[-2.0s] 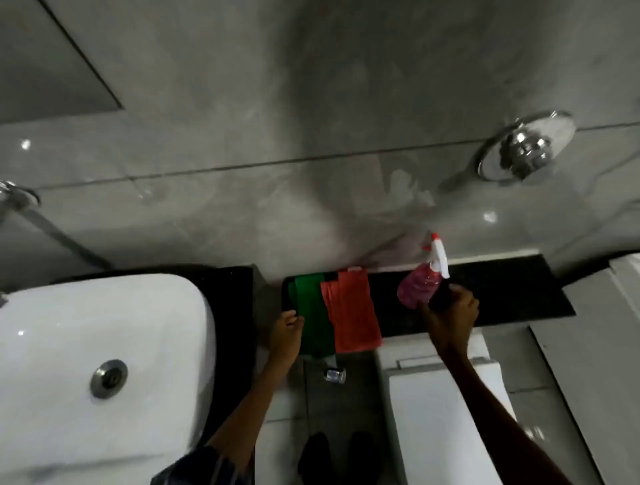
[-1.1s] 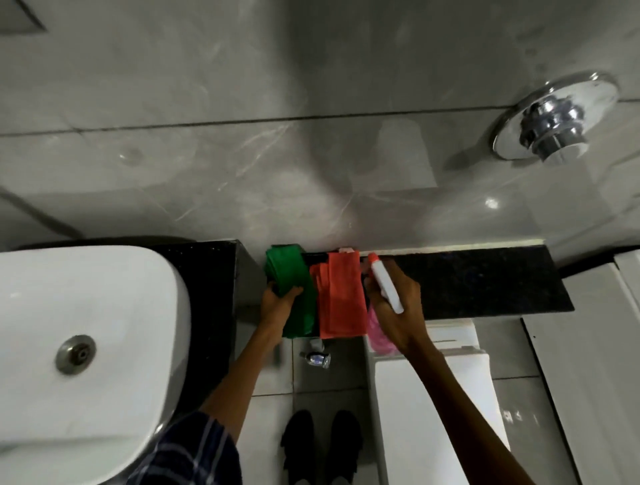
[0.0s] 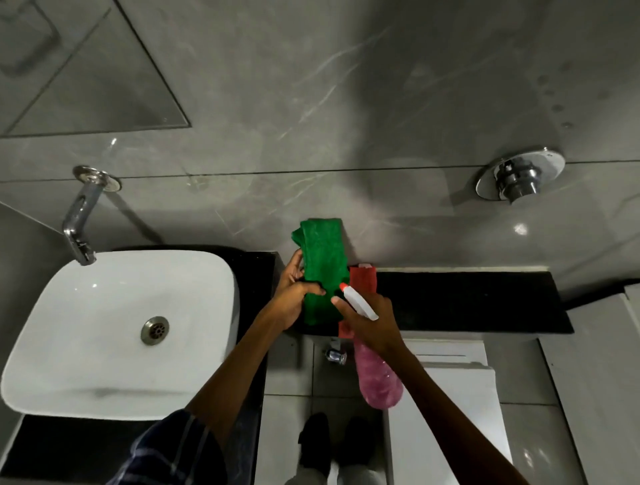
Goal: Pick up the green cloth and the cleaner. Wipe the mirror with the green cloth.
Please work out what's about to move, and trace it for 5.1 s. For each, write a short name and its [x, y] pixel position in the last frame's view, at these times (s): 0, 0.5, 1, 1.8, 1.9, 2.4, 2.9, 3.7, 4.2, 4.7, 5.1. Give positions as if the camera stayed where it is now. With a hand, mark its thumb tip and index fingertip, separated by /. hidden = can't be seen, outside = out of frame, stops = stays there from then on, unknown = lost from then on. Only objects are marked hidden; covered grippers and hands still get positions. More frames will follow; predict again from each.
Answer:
green cloth: [324, 268] [334, 291] [303, 280] outside outside outside hidden hidden hidden hidden outside
pink spray bottle of cleaner: [375, 358] [419, 275] stops
left hand: [323, 297]/[317, 252] [332, 316]/[332, 274] [292, 298]/[299, 251] outside outside outside outside outside outside outside outside
right hand: [337, 299]/[347, 303] [417, 261]/[421, 259] [332, 264]/[308, 266] unknown

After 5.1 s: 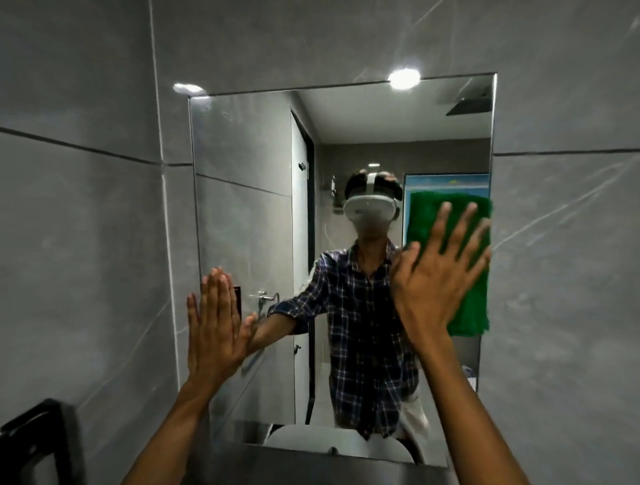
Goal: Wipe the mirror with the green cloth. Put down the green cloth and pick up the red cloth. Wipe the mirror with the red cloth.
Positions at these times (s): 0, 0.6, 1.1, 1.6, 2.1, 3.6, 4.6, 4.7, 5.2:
green cloth: [450, 262] [288, 298] outside outside outside hidden hidden hidden hidden
red cloth: hidden hidden outside outside outside [428, 288] [446, 225] [462, 207] [365, 102]
left hand: [246, 312]/[221, 277] [243, 322]/[229, 296] outside outside outside [314, 284]/[292, 241] [236, 287]/[213, 254] stops
right hand: [418, 243]/[459, 212] [263, 307]/[259, 267] outside outside outside [432, 280]/[450, 248] [433, 224]/[478, 197] [455, 196]/[505, 186] [347, 83]/[390, 48]

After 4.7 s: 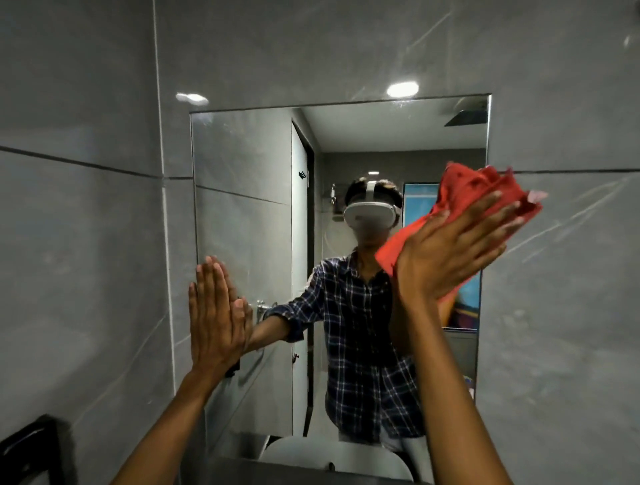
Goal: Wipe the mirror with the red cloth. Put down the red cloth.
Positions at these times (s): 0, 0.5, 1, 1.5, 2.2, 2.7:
red cloth: [456, 222] [361, 118] [221, 208] [456, 221] [275, 362] outside
left hand: [234, 300]/[213, 266] [234, 299]/[213, 265] [235, 298]/[214, 263] [234, 297]/[214, 263] [271, 364]/[286, 340] outside
right hand: [449, 211]/[498, 202] [344, 100]/[386, 66] [200, 217]/[183, 169] [445, 228]/[497, 202] [281, 371]/[270, 330] outside

